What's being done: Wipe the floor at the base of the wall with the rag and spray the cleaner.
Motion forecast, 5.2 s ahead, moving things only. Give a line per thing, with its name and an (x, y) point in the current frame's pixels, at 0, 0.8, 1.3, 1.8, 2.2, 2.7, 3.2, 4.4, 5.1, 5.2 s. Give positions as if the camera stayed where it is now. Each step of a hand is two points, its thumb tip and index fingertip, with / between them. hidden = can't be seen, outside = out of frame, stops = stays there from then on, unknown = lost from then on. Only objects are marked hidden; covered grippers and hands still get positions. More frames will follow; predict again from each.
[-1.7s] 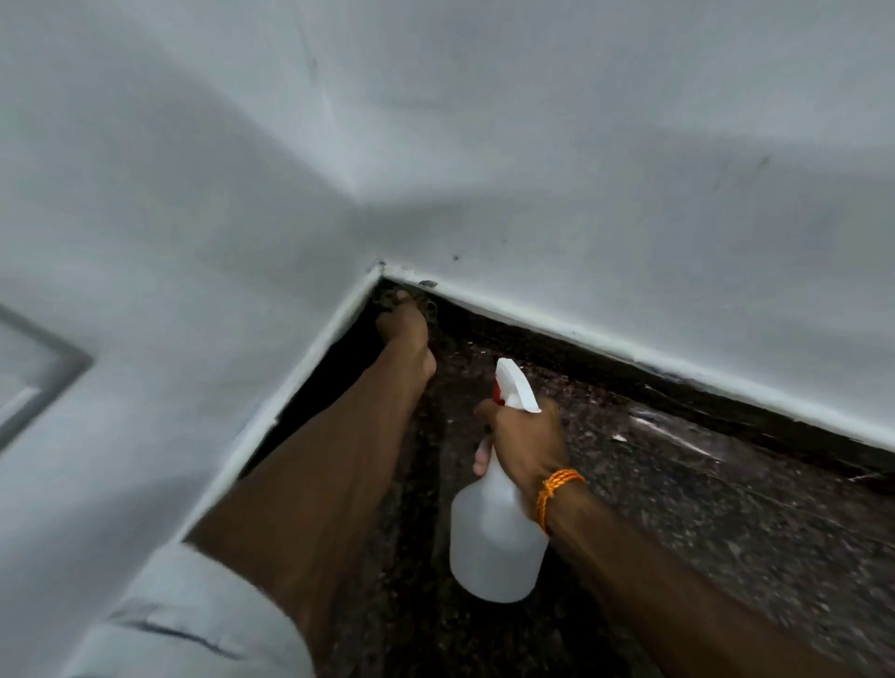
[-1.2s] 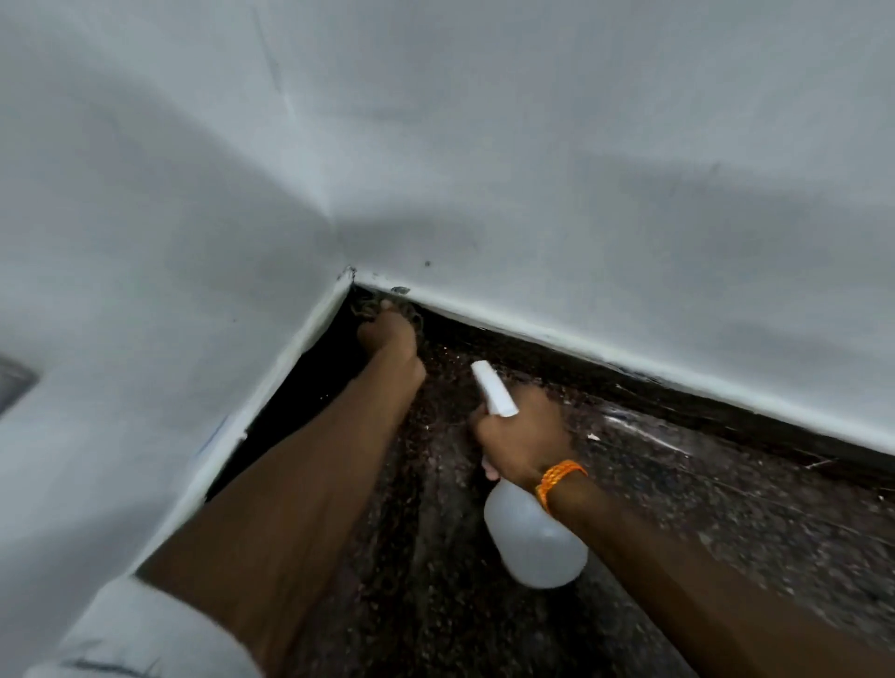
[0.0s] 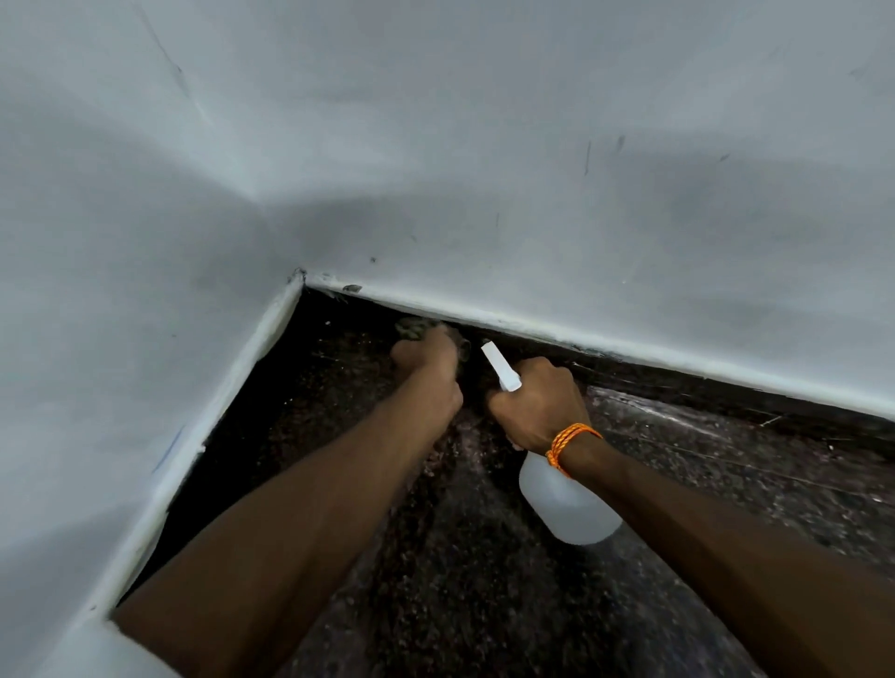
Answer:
white spray bottle with red trigger: (561, 481) (690, 554) (773, 535) (755, 510) (757, 513) (843, 591) (725, 577) (818, 615) (873, 661) (863, 653)
dark olive rag: (427, 333) (473, 348) (520, 357) (508, 362) (539, 368) (581, 381) (622, 384) (785, 427) (833, 429) (883, 441)
left hand: (439, 332)/(430, 342) (474, 383)/(481, 376) (515, 382)/(519, 372) (503, 394)/(531, 382) (538, 392)/(538, 384) (578, 391)/(572, 383) (614, 395)/(602, 390) (754, 435)/(738, 431) (817, 436)/(786, 434) (839, 447)/(817, 445)
right hand: (499, 395)/(512, 404) (600, 412)/(619, 450) (655, 427)/(675, 439) (629, 417)/(648, 436) (635, 410)/(655, 431) (734, 473)/(760, 469) (739, 480)/(740, 483) (883, 526)/(846, 514) outside/(886, 546) outside/(881, 534)

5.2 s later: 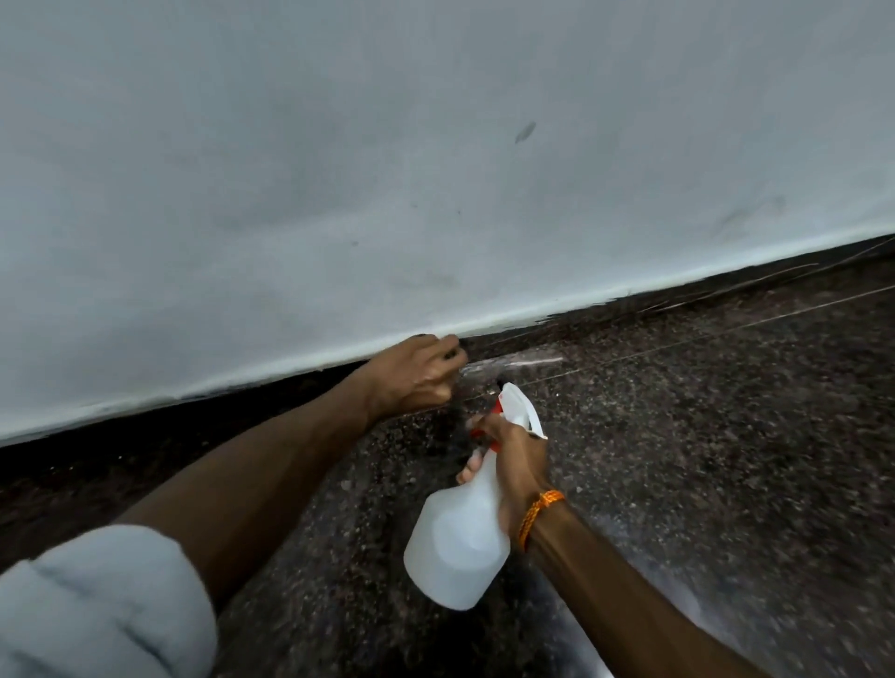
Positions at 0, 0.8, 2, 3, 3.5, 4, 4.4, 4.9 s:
white spray bottle with red trigger: (467, 520) (513, 480) (570, 460) (619, 461) (661, 462) (675, 443) (676, 439) (729, 414)
dark olive rag: (456, 355) (479, 360) (565, 327) (576, 331) (624, 319) (638, 324) (623, 322) (678, 310)
left hand: (434, 373)/(423, 379) (464, 367)/(439, 367) (522, 356)/(516, 349) (564, 339)/(553, 335) (603, 331)/(600, 325) (620, 333)/(614, 327) (613, 332)/(596, 333) (663, 318)/(660, 314)
right hand: (471, 429)/(470, 423) (512, 392)/(529, 394) (575, 384)/(577, 384) (632, 384)/(620, 388) (665, 389)/(681, 385) (693, 372)/(688, 374) (694, 368)/(680, 375) (752, 340)/(739, 348)

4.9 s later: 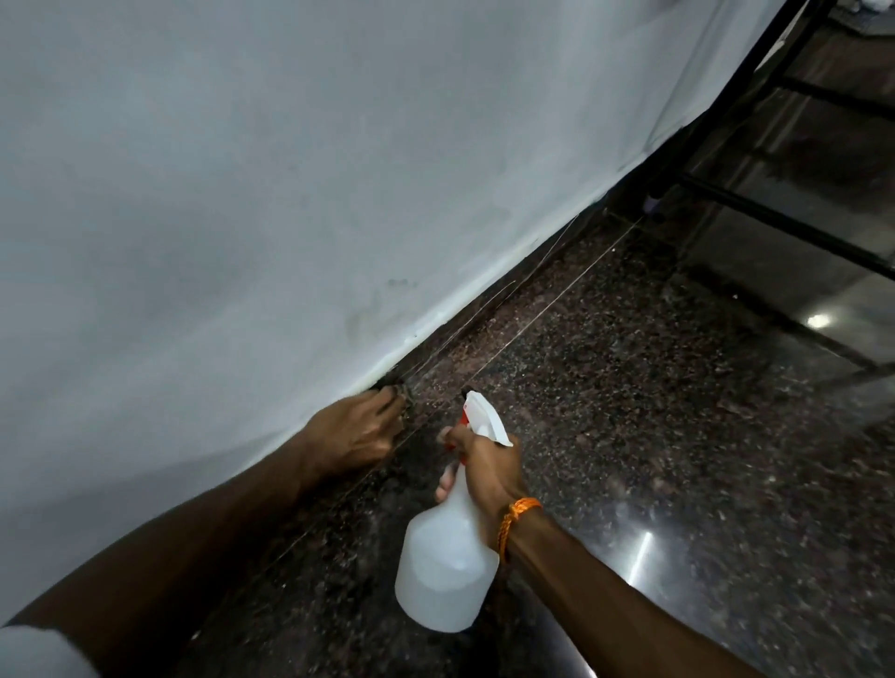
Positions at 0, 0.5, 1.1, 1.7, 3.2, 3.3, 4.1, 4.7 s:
white spray bottle with red trigger: (450, 538) (518, 470) (540, 438) (555, 436) (599, 370) (603, 359) (613, 351) (618, 338)
dark olive rag: (396, 400) (399, 400) (465, 326) (506, 316) (549, 266) (530, 288) (566, 256) (572, 252)
left hand: (380, 420)/(382, 411) (379, 420)/(368, 415) (451, 358)/(429, 366) (483, 331)/(483, 327) (538, 277)/(539, 271) (515, 301)/(514, 295) (557, 265)/(548, 266) (558, 292)/(562, 284)
right hand: (446, 435)/(446, 440) (503, 383)/(505, 391) (516, 362)/(512, 371) (528, 356)/(523, 340) (586, 298)/(580, 305) (592, 289)/(587, 299) (602, 281)/(611, 263) (613, 269)/(609, 282)

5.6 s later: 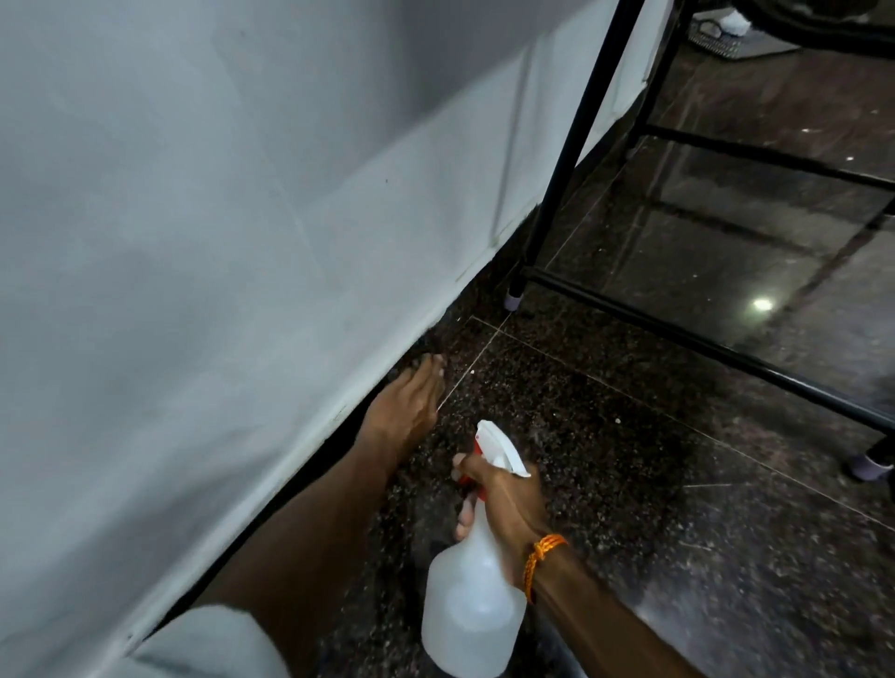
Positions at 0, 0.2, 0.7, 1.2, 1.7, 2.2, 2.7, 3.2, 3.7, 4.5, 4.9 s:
white spray bottle with red trigger: (475, 580) (481, 579) (486, 587) (465, 593) (448, 608) (457, 611) (415, 643) outside outside outside (408, 670)
dark olive rag: (415, 368) (426, 336) (398, 408) (383, 419) (404, 342) (402, 390) (317, 499) (362, 409) (367, 452) (371, 440) (360, 456)
left hand: (429, 396)/(444, 362) (434, 362)/(446, 330) (399, 432)/(403, 407) (363, 460)/(373, 428) (430, 368)/(441, 338) (388, 416)/(396, 389) (279, 550)/(293, 513) (370, 439)/(378, 403) (342, 493)/(340, 472) (347, 464)/(335, 453) (321, 501)/(326, 480)
right hand: (453, 460)/(460, 436) (454, 466)/(459, 457) (464, 467)/(463, 466) (448, 472)/(444, 488) (422, 490)/(424, 491) (432, 487)/(434, 502) (391, 512)/(388, 536) (406, 542)/(411, 550) (398, 540)/(410, 528) (363, 578)/(370, 595) (378, 539)/(387, 542)

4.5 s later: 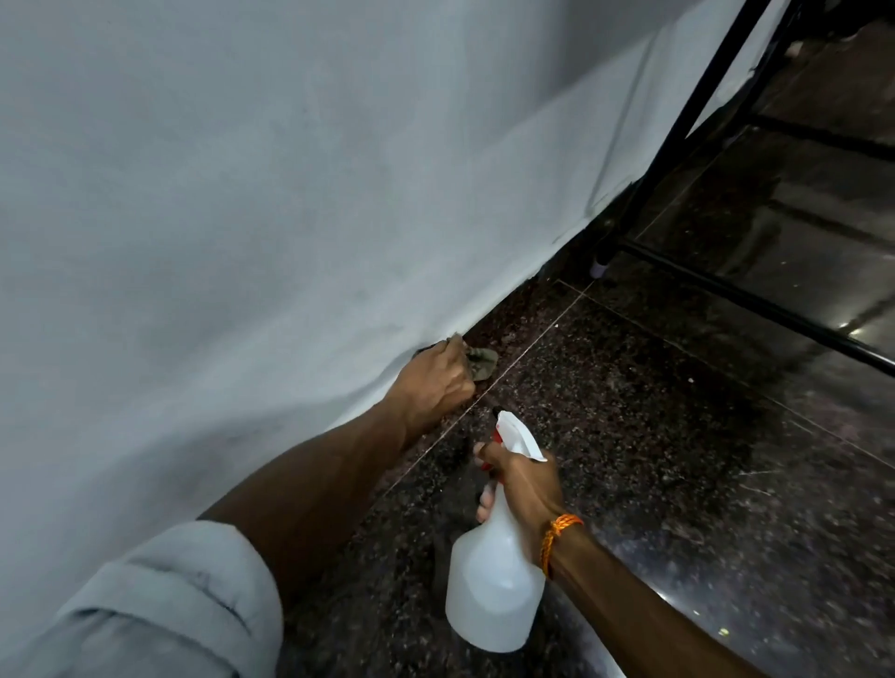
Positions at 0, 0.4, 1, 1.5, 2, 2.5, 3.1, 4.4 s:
white spray bottle with red trigger: (498, 558) (504, 526) (437, 569) (453, 569) (448, 577) (373, 658) (377, 666) outside
dark olive rag: (474, 362) (463, 376) (358, 475) (436, 400) (404, 435) (248, 579) (330, 486) outside
left hand: (456, 377)/(442, 371) (430, 405)/(432, 392) (327, 500)/(330, 476) (410, 434)/(403, 429) (365, 464)/(359, 453) (213, 626)/(225, 600) (299, 525)/(293, 518) outside
right hand: (476, 452)/(481, 464) (486, 428)/(490, 435) (414, 470)/(415, 484) (428, 465)/(430, 485) (423, 469)/(424, 487) (337, 539)/(343, 559) (340, 552)/(341, 569) (207, 662)/outside

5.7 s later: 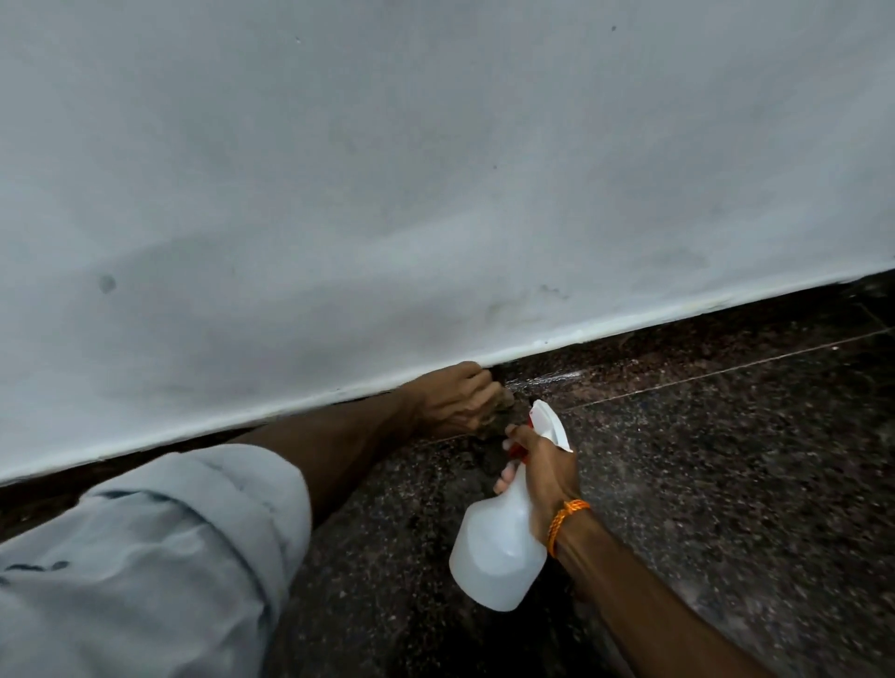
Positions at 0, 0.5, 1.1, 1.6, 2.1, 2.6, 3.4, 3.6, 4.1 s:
white spray bottle with red trigger: (505, 528) (432, 560) (373, 565) (413, 554) (391, 575) (329, 574) (328, 593) (336, 590) (325, 578)
dark olive rag: (496, 405) (322, 436) (314, 471) (418, 406) (350, 423) (289, 462) (355, 431) (308, 448) (276, 455)
left hand: (484, 401)/(475, 392) (296, 461)/(298, 440) (320, 503)/(314, 460) (393, 433)/(388, 428) (321, 433)/(315, 427) (253, 472)/(266, 458) (306, 448)/(294, 452) (260, 448)/(253, 444) (231, 469)/(225, 467)
right hand: (506, 434)/(503, 444) (422, 464)/(420, 474) (366, 468)/(362, 474) (421, 460)/(415, 457) (400, 474)/(393, 479) (327, 476)/(326, 481) (322, 496)/(318, 505) (332, 491)/(327, 500) (310, 483)/(310, 490)

